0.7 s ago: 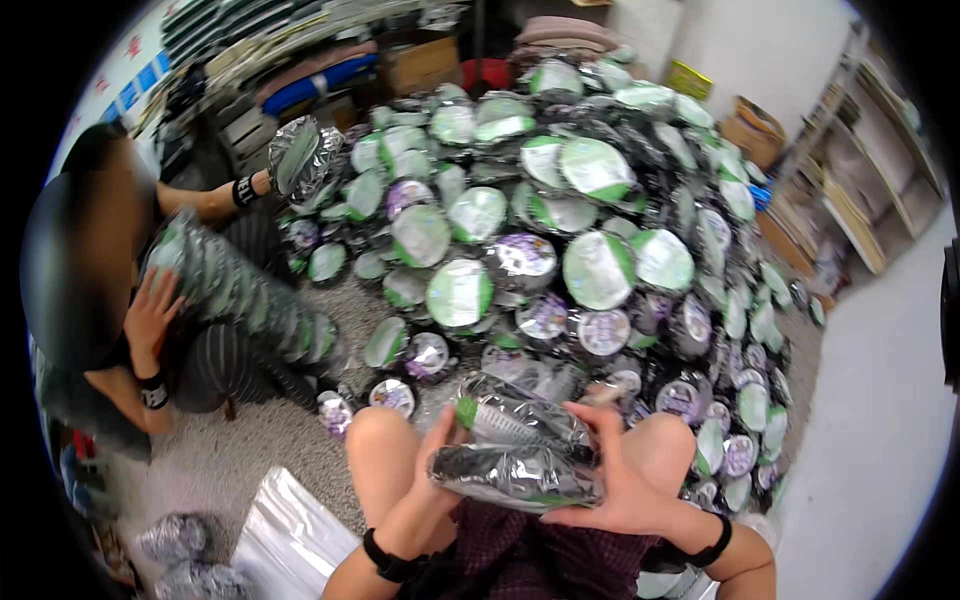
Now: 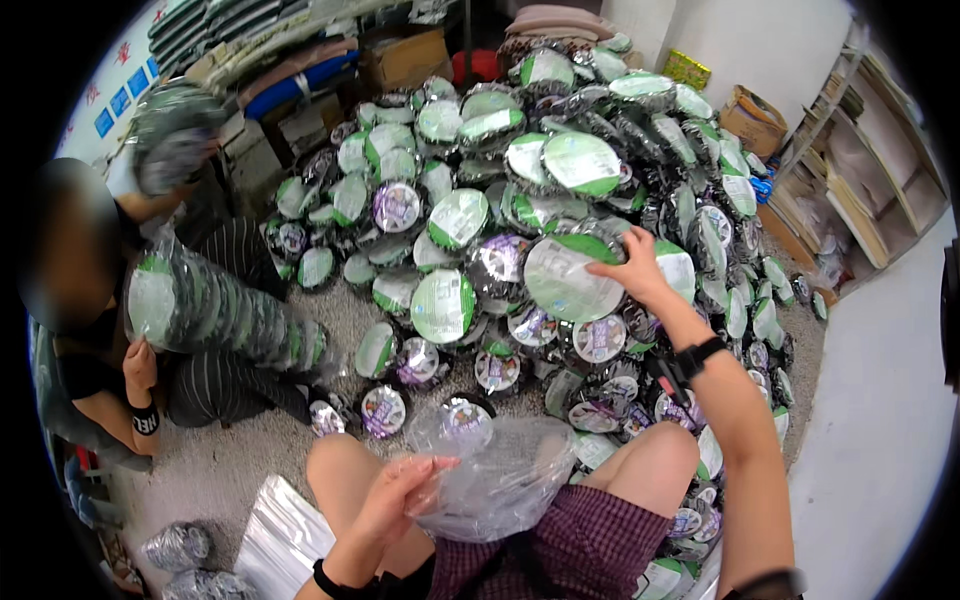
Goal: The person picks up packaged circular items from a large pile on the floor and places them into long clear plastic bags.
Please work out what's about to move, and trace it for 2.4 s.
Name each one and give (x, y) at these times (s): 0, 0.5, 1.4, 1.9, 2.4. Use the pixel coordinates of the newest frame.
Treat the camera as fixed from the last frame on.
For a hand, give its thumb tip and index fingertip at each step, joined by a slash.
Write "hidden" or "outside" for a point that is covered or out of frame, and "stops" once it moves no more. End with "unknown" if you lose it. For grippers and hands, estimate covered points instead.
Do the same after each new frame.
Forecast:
long clear plastic bag: (492, 472) (469, 502) (506, 489) (554, 532) (474, 484)
wrapped disc with green and white label: (573, 274) (576, 308) hidden hidden hidden
left hand: (428, 471)/(456, 469) (389, 480)/(420, 471) (537, 534)/(565, 517) outside/(640, 593) (400, 506)/(408, 498)
right hand: (583, 281)/(610, 251) (629, 346)/(626, 288) (539, 484)/(517, 461) (502, 534)/(493, 513) (661, 284)/(655, 296)

